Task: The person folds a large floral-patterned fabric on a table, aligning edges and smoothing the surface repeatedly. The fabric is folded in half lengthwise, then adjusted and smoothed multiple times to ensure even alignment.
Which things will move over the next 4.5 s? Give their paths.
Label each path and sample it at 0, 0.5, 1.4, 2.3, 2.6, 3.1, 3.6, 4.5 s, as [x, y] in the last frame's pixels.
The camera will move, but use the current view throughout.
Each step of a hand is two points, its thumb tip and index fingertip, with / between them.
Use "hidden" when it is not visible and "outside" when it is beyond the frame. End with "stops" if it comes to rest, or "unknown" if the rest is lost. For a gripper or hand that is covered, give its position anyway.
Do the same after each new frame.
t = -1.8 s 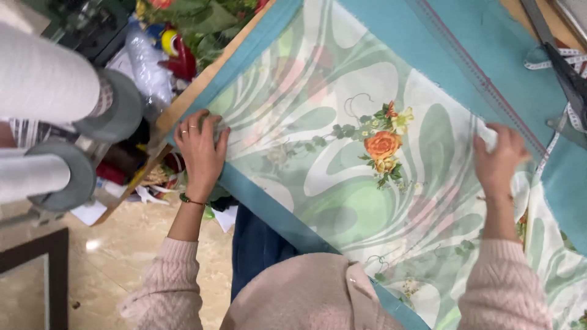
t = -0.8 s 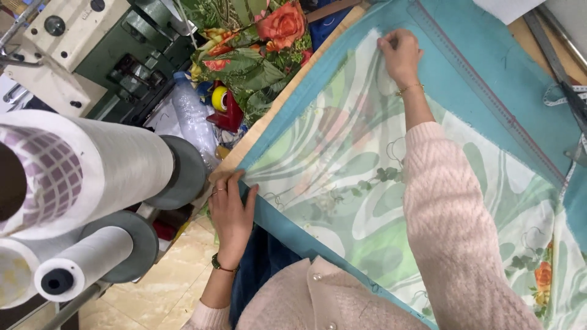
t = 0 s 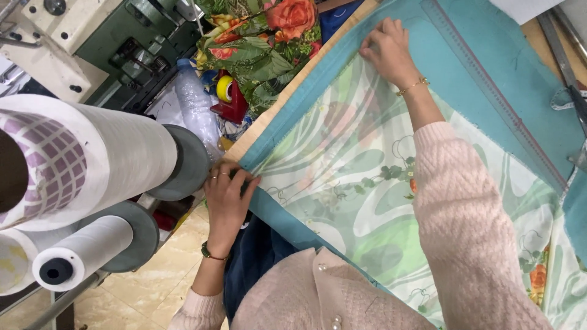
light green swirl floral fabric: [385, 202] [378, 194] [378, 200] [385, 207] [385, 206] [380, 202] [433, 240] [387, 200]
left hand: [257, 177]/[249, 180] [251, 173]/[243, 181] [257, 178]/[250, 171] [256, 184]/[250, 172] [258, 185]/[248, 185] [255, 180]/[245, 169] [311, 290]/[307, 276] [260, 182]/[249, 186]
right hand: [360, 49]/[365, 52] [359, 29]/[364, 32] [357, 40]/[364, 42] [370, 69]/[363, 50] [368, 68]/[375, 60] [347, 67]/[368, 66] [492, 101]/[509, 90] [357, 60]/[364, 47]

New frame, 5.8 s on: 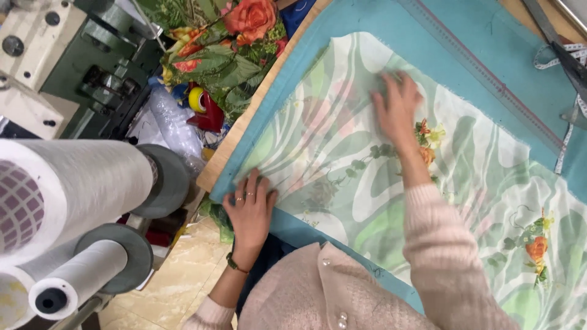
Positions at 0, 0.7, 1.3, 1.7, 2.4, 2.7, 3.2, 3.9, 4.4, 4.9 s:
light green swirl floral fabric: [390, 188] [392, 171] [446, 200] [451, 209] [464, 215] [451, 207] [442, 199] [432, 197] stops
clear ruler with red markings: [477, 73] [477, 73] [477, 73] [477, 73] [505, 94] [516, 91] [521, 174] [521, 145] [343, 128] [274, 172]
left hand: [274, 188]/[267, 182] [312, 165]/[301, 142] [362, 108]/[361, 77] [368, 108]/[367, 73] [370, 216]/[359, 192] [333, 186]/[320, 165] [349, 31]/[365, 12] [357, 105]/[359, 88] [277, 218]/[271, 226] [241, 236]/[228, 253]
right hand: [374, 92]/[380, 72] [354, 37]/[366, 19] [410, 125]/[430, 112] [541, 234]/[555, 234] [526, 136]/[544, 124] [556, 136]/[560, 143] [520, 290]/[514, 294] [443, 258]/[443, 257] [332, 250]/[326, 230] [339, 250]/[335, 230]

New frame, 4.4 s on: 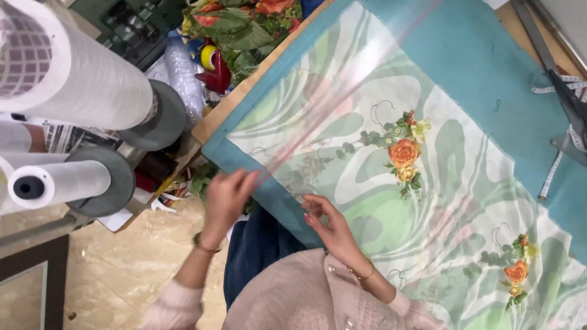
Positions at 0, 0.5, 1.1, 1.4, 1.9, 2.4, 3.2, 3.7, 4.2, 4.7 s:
light green swirl floral fabric: [413, 192] [413, 192] [413, 192] [413, 192] [413, 192] [413, 192] [404, 185] [377, 179] [378, 178] [388, 178]
clear ruler with red markings: [335, 96] [266, 135] [254, 142] [261, 137] [291, 130] [452, 123] [530, 82] [500, 18] stops
left hand: [259, 174]/[252, 185] [222, 191]/[207, 207] [218, 187]/[204, 204] [216, 186]/[207, 199] [230, 192]/[230, 200] [286, 170]/[279, 157] [243, 140]/[242, 137] [237, 130]/[228, 124] [239, 127]/[228, 122] [244, 133]/[226, 123]
right hand: [306, 215]/[304, 195] [313, 217]/[313, 198] [311, 219]/[310, 201] [311, 220]/[310, 201] [316, 214]/[311, 196] [441, 141]/[430, 152] [546, 92]/[537, 86] [377, 16]/[381, 11] [378, 11]/[377, 14] [385, 52]/[397, 34]

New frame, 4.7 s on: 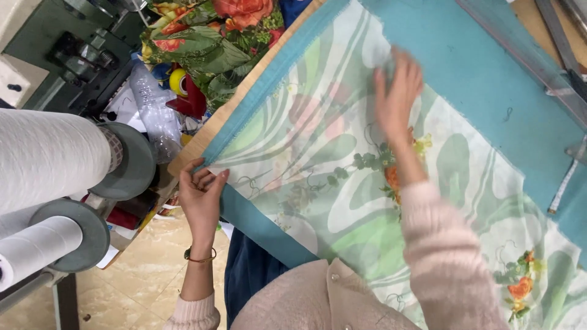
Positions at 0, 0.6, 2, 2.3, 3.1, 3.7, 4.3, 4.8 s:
light green swirl floral fabric: [385, 197] [421, 219] [462, 276] [455, 267] [451, 261] [464, 266] [482, 280] [490, 295]
left hand: [224, 171]/[203, 161] [221, 179]/[195, 167] [346, 266]/[336, 247] [315, 235]/[309, 222] [307, 230]/[303, 229] [319, 235]/[313, 235] [524, 228]/[554, 219] [505, 214]/[512, 213]
right hand: [379, 69]/[392, 48] [381, 179]/[400, 159] outside outside unknown

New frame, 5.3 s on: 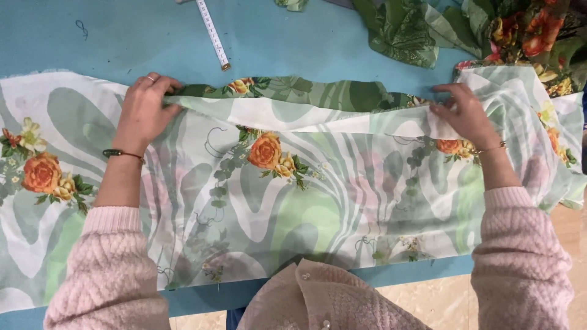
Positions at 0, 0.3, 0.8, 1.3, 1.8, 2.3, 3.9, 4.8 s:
light green swirl floral fabric: [266, 188] [267, 190] [258, 182] [244, 178] [245, 175] [245, 178] [311, 196] [266, 188]
dark green floral fabric: [353, 94] [354, 95] [364, 90] [340, 91] [526, 144] stops
left hand: [173, 107]/[178, 89] [171, 107]/[178, 97] [171, 104]/[173, 89] [162, 102]/[160, 82] [201, 178]/[179, 163] [156, 238]/[143, 230] [73, 282]/[76, 291] [100, 286]/[100, 282]
right hand: [433, 108]/[432, 90] [450, 113]/[453, 114] [498, 87]/[501, 84] [475, 86]/[477, 85] [346, 124]/[343, 118] [372, 164]/[381, 145] [571, 215]/[539, 199] [580, 240]/[575, 247]

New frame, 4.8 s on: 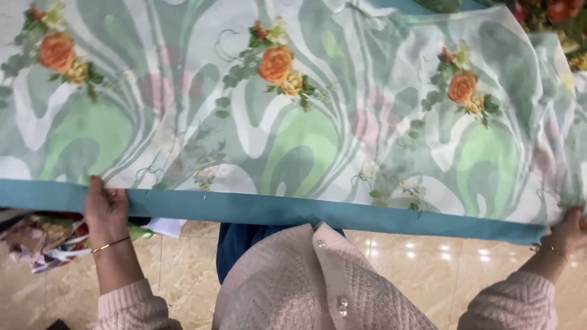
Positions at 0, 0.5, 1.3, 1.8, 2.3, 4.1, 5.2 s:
light green swirl floral fabric: [271, 105] [260, 113] [271, 103] [288, 103] [291, 104] [249, 101] [253, 100]
left hand: [96, 174]/[97, 170] [95, 182]/[94, 183] [171, 169]/[160, 168] [217, 163]/[211, 169] [216, 164]/[209, 173] [129, 146]/[106, 133] [167, 154]/[149, 143]
right hand: [581, 203]/[575, 213] [574, 211]/[570, 215] [566, 193]/[584, 200] [534, 185]/[534, 192] [556, 189]/[551, 195] [501, 149]/[515, 151] [492, 154]/[504, 156]

